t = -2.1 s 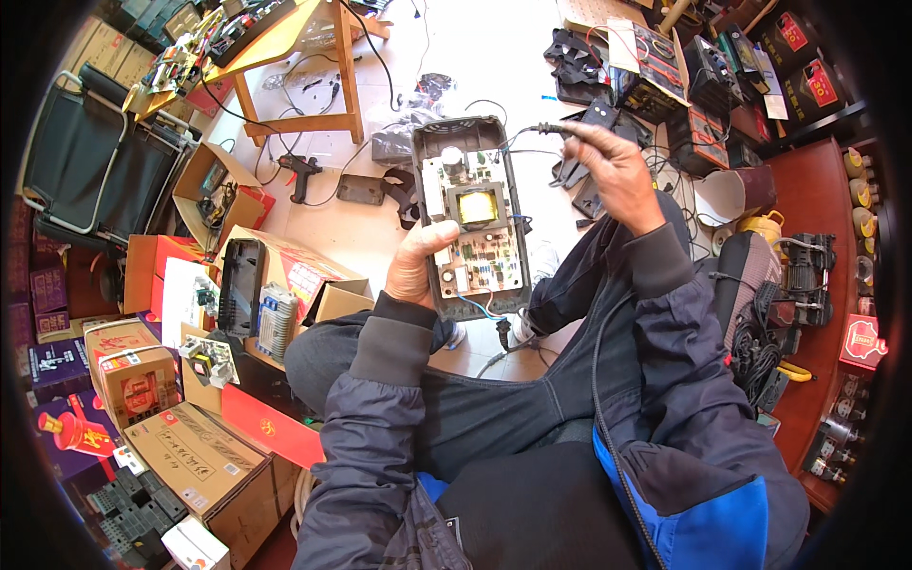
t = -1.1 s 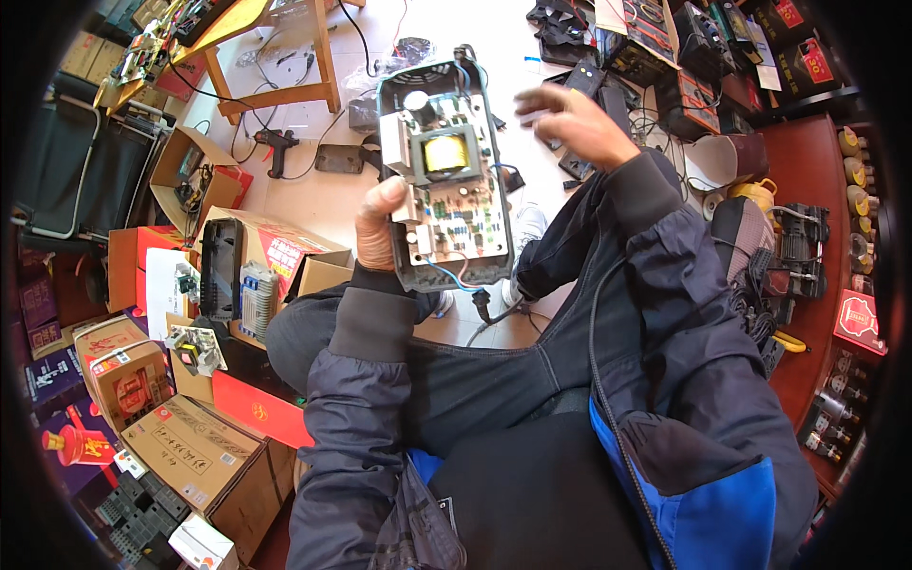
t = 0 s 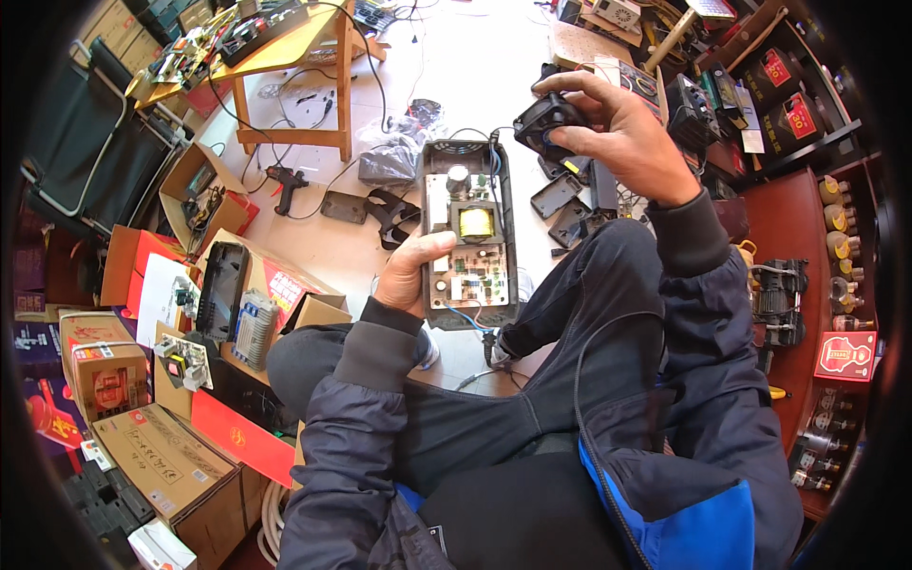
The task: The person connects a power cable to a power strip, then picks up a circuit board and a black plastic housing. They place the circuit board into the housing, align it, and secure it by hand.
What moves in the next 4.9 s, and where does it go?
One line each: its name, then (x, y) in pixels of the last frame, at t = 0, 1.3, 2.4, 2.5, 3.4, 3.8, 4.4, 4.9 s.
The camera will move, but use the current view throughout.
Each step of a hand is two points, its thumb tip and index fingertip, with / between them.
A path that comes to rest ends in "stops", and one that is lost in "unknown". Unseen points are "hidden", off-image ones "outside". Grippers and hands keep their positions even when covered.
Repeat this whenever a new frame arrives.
black plastic housing with circuit board: (470, 234) (478, 246) (467, 235) (466, 235) (497, 270) (465, 248) (462, 249) (471, 253)
small black cooling fan: (547, 125) (487, 140) (460, 148) (459, 147) (491, 192) (433, 177) (431, 183) (448, 187)
black power cable: (496, 135) hidden hidden hidden (536, 176) (463, 146) (457, 154) (473, 162)
left hand: (447, 238)/(472, 214) (453, 238)/(480, 214) (443, 236)/(477, 215) (441, 236)/(476, 215) (475, 264)/(482, 220) (426, 218)/(443, 202) (428, 220)/(439, 205) (446, 225)/(455, 213)
right hand: (558, 136)/(544, 98) (514, 148)/(486, 101) (489, 155)/(479, 142) (488, 156)/(477, 142) (510, 193)/(498, 188) (520, 202)/(500, 205) (496, 234)/(495, 217) (490, 236)/(493, 224)

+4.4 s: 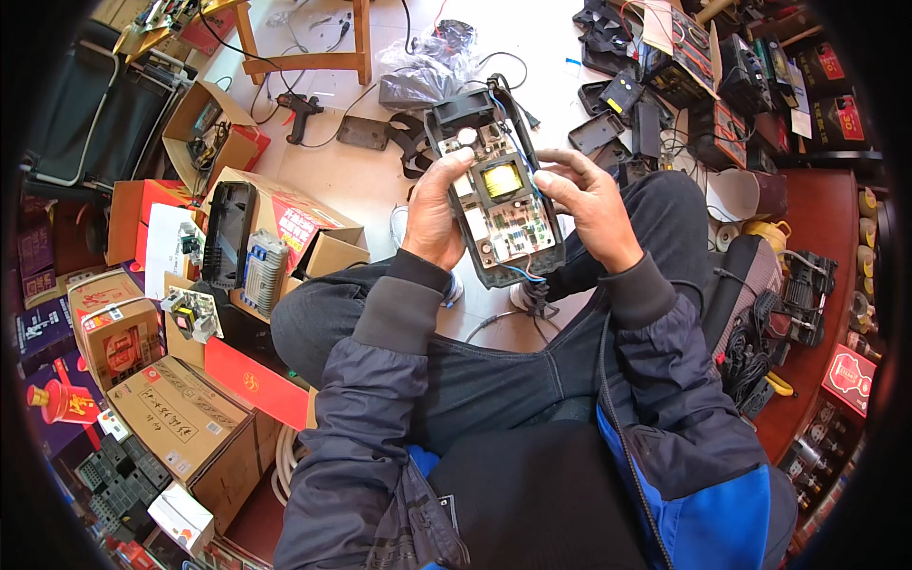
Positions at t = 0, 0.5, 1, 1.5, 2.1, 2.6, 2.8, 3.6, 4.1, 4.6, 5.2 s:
black plastic housing with circuit board: (499, 188) (509, 195) (514, 200) (517, 202) (517, 208) (523, 210) (522, 215) (525, 220) stops
small black cooling fan: (465, 111) (485, 117) (497, 119) (500, 120) (506, 128) (511, 129) (510, 131) (520, 141) (519, 140) (530, 139) (526, 135)
black power cable: (497, 80) (516, 91) (528, 95) (531, 96) (537, 102) (505, 96) (503, 97) (517, 96) (514, 98) (524, 105) (511, 105)
left hand: (461, 154)/(473, 136) (482, 161)/(491, 146) (494, 167)/(500, 149) (499, 166)/(505, 151) (502, 169)/(508, 155) (507, 173)/(512, 156) (507, 178)/(513, 155) (518, 187)/(514, 161) (518, 186)/(519, 166) stops
right hand: (540, 175)/(537, 155) (533, 178)/(536, 164) (536, 168)/(535, 147) (540, 160)/(545, 152) (547, 163)/(556, 160) (540, 137)/(534, 106) (540, 141)/(534, 111) (553, 165)/(544, 122) (537, 161)/(530, 101) (559, 150)/(556, 119) (551, 152)/(554, 119)

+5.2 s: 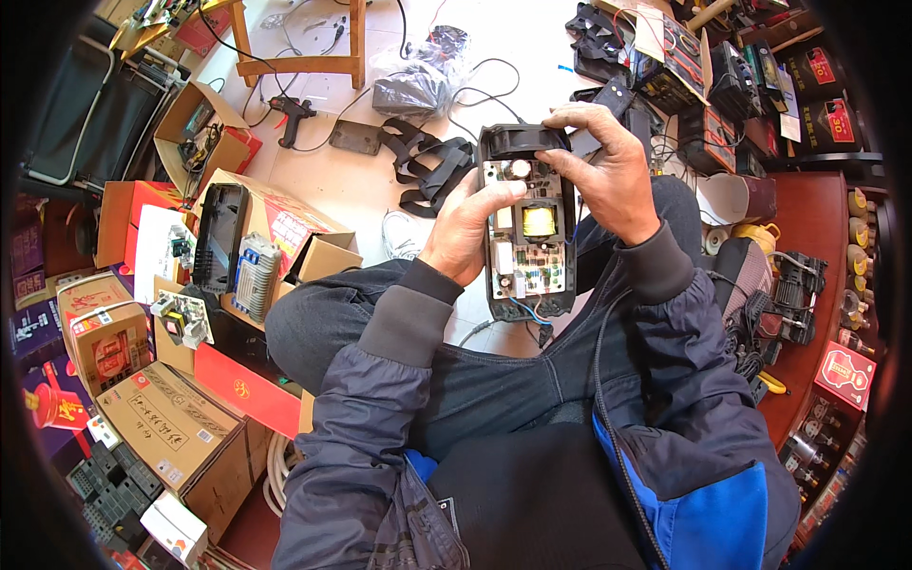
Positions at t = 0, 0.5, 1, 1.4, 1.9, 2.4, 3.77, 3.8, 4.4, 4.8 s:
black plastic housing with circuit board: (527, 225) (524, 239) (526, 240) (533, 241) (531, 248) (533, 252) (526, 241) stops
small black cooling fan: (524, 140) (525, 151) (521, 163) (524, 168) (521, 176) (521, 170) (501, 162) stops
black power cable: (510, 110) (516, 120) (556, 125) (564, 125) (560, 135) (547, 139) (526, 134) stops
left hand: (517, 185)/(520, 170) (494, 155)/(517, 156) (501, 164)/(521, 161) (515, 181)/(514, 162) (525, 189)/(514, 172) (500, 164)/(517, 166) (485, 159)/(511, 160) (483, 157)/(509, 158) (497, 160)/(505, 163) (505, 165)/(497, 170)
right hand: (549, 156)/(552, 124) (543, 165)/(542, 135) (561, 152)/(564, 116) (561, 172)/(560, 117) (564, 174)/(560, 124) (552, 159)/(544, 132) (553, 161)/(561, 138) (552, 166)/(561, 145) (539, 174)/(541, 174) (539, 175)/(546, 178)

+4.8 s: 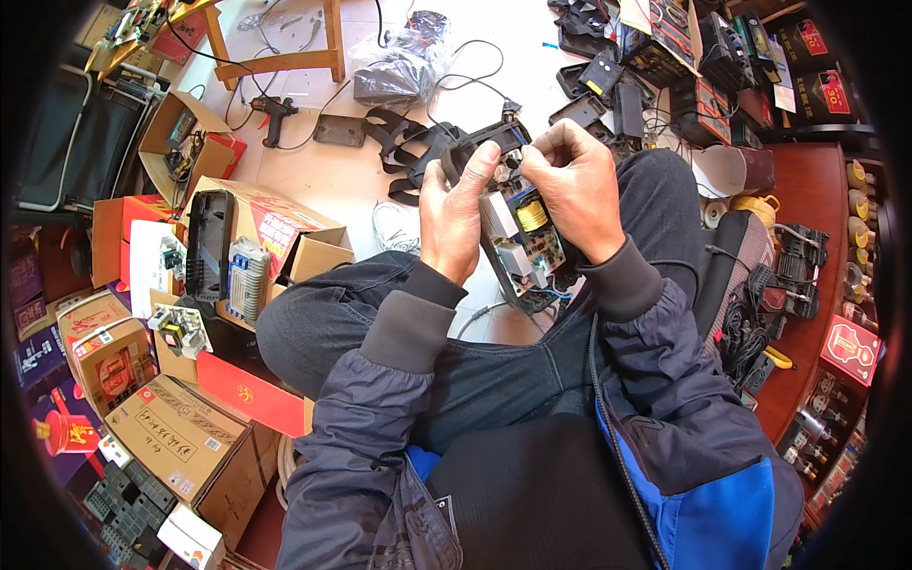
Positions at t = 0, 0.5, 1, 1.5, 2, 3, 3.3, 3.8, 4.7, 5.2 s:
left hand: (488, 148)/(482, 153) (493, 155)/(476, 154) (494, 155)/(475, 150) (492, 157)/(471, 152) (502, 161)/(473, 153) (485, 156)/(464, 144) (495, 162)/(467, 153) (503, 174)/(472, 150) (491, 165)/(472, 144) (494, 165)/(472, 148)

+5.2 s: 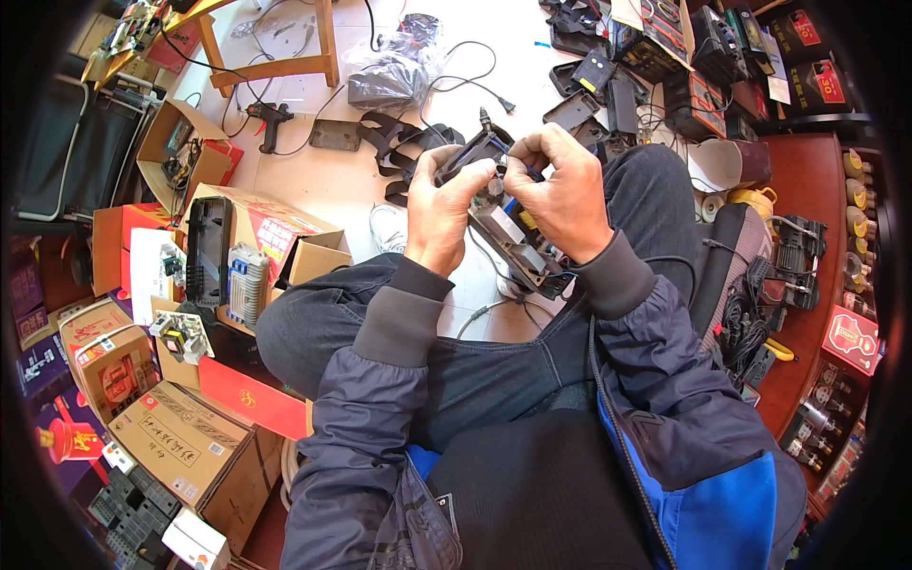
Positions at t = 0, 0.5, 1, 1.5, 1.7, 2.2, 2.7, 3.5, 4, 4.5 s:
black power cable: (484, 117) (477, 127) (471, 126) (468, 127) (468, 124) (464, 123) (472, 119) (482, 123) (493, 122) (503, 117)
left hand: (485, 165)/(464, 149) (481, 153)/(462, 158) (471, 152)/(456, 156) (467, 155)/(454, 159) (469, 153)/(455, 157) (461, 153)/(452, 154) (472, 154)/(462, 149) (482, 157)/(465, 151) (487, 157)/(471, 152) (484, 149)/(475, 146)
right hand: (516, 164)/(521, 156) (505, 172)/(510, 164) (496, 172)/(502, 164) (495, 169)/(502, 164) (495, 172)/(501, 165) (492, 168)/(493, 159) (498, 163)/(493, 158) (506, 163)/(500, 165) (511, 168)/(509, 165) (517, 160)/(518, 164)

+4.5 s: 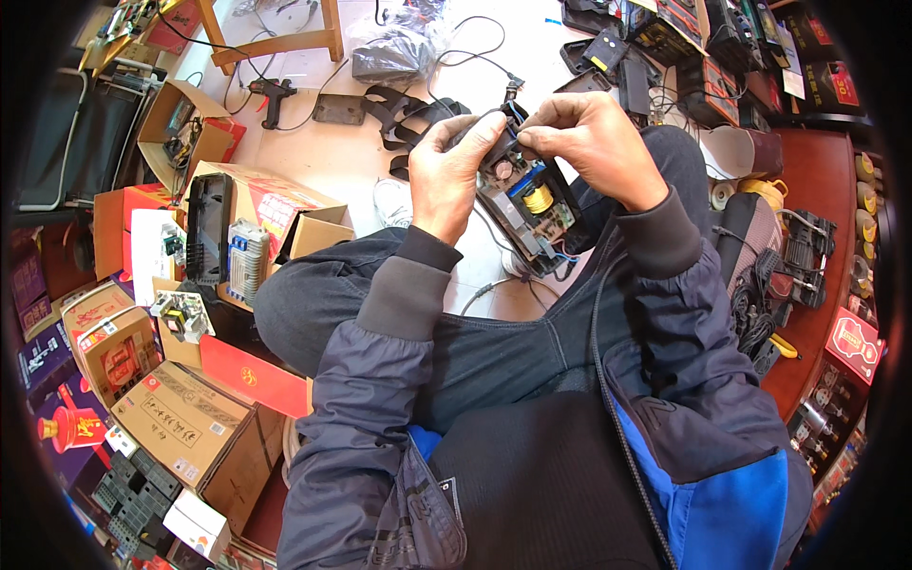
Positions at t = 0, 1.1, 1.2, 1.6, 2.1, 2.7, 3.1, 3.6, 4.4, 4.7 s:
black plastic housing with circuit board: (526, 195) (505, 169) (504, 170) (510, 193) (514, 194) (516, 137) (490, 119) (465, 103) stops
small black cooling fan: (479, 135) (453, 84) (450, 85) (500, 124) (504, 112) (498, 46) (450, 34) (403, 21) stops
black power cable: (512, 90) (489, 44) (491, 42) (551, 71) (546, 80) (548, 35) (498, 19) hidden hidden hidden
left hand: (491, 121)/(482, 119) (414, 85)/(445, 78) (420, 90)/(444, 81) (489, 149)/(469, 100) (471, 114)/(492, 105) (482, 121)/(495, 117) (446, 104)/(482, 93) (402, 84)/(450, 65) (405, 86)/(440, 66) (407, 86)/(451, 68)
right hand: (525, 133)/(526, 138) (549, 140)/(519, 139) (548, 145)/(525, 138) (552, 140)/(528, 103) (542, 99)/(509, 110) (528, 33)/(500, 51) (541, 66)/(511, 84) (542, 152)/(516, 120) (547, 157)/(522, 119) (548, 158)/(522, 124)

